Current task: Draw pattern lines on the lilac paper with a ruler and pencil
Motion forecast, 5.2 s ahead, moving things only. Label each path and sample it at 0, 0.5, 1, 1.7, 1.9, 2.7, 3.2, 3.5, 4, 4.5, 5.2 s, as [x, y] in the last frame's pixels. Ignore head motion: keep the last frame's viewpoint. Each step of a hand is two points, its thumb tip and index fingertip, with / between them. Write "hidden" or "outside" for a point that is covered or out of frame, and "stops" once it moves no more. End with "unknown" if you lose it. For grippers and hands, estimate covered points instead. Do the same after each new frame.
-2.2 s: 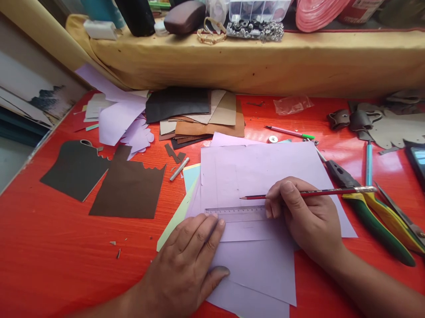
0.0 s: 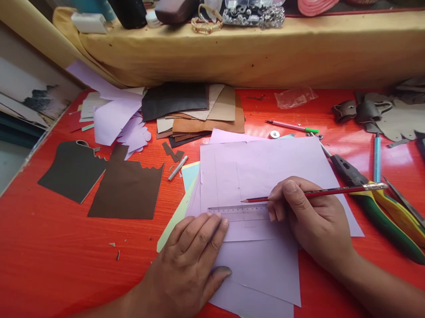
red pencil with eraser tip: [315, 193] [317, 193] [316, 192] [313, 194] [312, 194] [311, 194] [313, 199] [310, 199] [306, 197] stops

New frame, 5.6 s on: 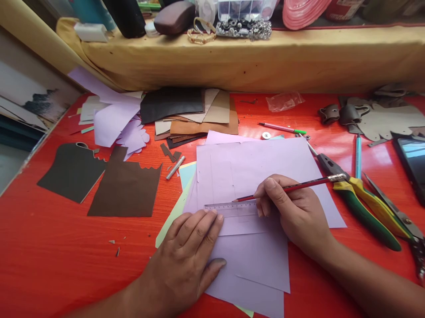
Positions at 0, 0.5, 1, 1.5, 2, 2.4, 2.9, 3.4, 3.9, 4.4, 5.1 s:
red pencil with eraser tip: [290, 188] [291, 188] [291, 188] [291, 192] [272, 199] [243, 195] [241, 193] [241, 193] [242, 193] [246, 192] [249, 192]
right hand: [264, 176]/[258, 202] [265, 176]/[259, 202] [265, 176]/[259, 202] [264, 179]/[258, 207] [237, 189]/[237, 217] [215, 189]/[218, 211] [212, 187]/[218, 208] [214, 186]/[219, 208] [214, 186]/[222, 212] [219, 186]/[228, 211] [221, 188]/[232, 213]

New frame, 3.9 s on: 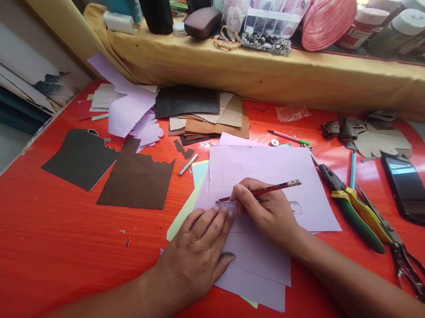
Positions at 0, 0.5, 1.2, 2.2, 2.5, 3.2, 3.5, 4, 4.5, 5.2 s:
red pencil with eraser tip: [259, 192] [262, 192] [265, 192] [267, 193] [267, 193] [289, 190] [301, 192] [288, 197] [272, 198] [275, 197]
right hand: [234, 184]/[238, 208] [237, 184]/[243, 208] [239, 186]/[247, 210] [242, 186]/[249, 210] [242, 187]/[247, 209] [263, 179]/[259, 201] [276, 179]/[271, 203] [260, 187]/[255, 209] [244, 189]/[247, 211] [248, 189]/[250, 210]

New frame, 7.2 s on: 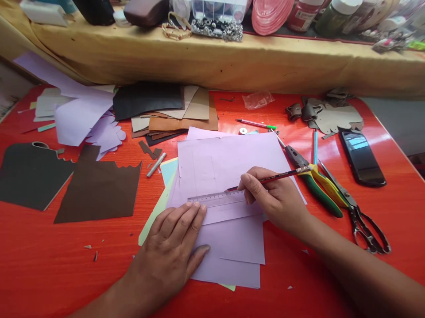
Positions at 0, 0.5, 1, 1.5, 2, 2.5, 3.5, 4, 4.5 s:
right hand: [240, 173]/[244, 194] [241, 173]/[246, 195] [241, 175]/[245, 197] [241, 176]/[245, 197] [241, 176]/[243, 196] [250, 171]/[239, 187] [246, 173]/[243, 192] stops

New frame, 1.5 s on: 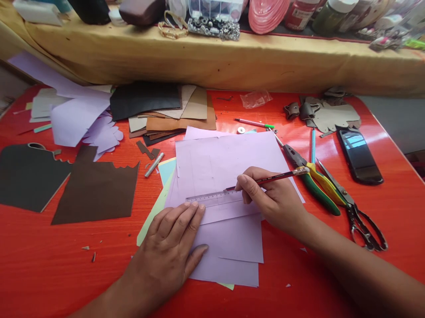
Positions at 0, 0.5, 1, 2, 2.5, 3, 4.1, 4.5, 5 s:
red pencil with eraser tip: [266, 179] [267, 180] [271, 177] [272, 181] [272, 180] [272, 182] [270, 185] [277, 181] [272, 182]
right hand: [238, 175]/[243, 196] [239, 176]/[240, 195] [247, 170]/[237, 187] [244, 172]/[241, 191] [243, 172]/[242, 193] [243, 173]/[241, 193] [238, 178]/[237, 195] [247, 173]/[244, 193] [243, 174]/[241, 193]

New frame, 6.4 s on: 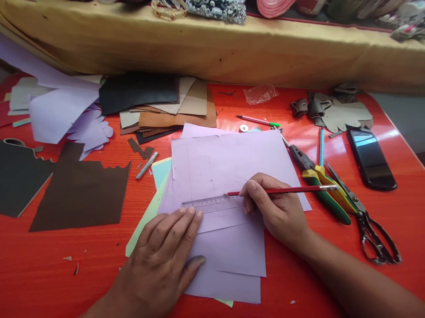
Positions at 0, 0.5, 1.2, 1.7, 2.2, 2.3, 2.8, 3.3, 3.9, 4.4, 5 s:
red pencil with eraser tip: [280, 191] [280, 190] [283, 190] [282, 191] [280, 191] [280, 191] [280, 190] [282, 198] [271, 197] stops
right hand: [247, 180]/[244, 201] [246, 180]/[243, 201] [250, 179]/[244, 199] [247, 179]/[244, 200] [245, 180]/[243, 200] [244, 180]/[243, 200] [245, 180]/[243, 202] [244, 186]/[240, 206] [236, 187]/[236, 208] stops

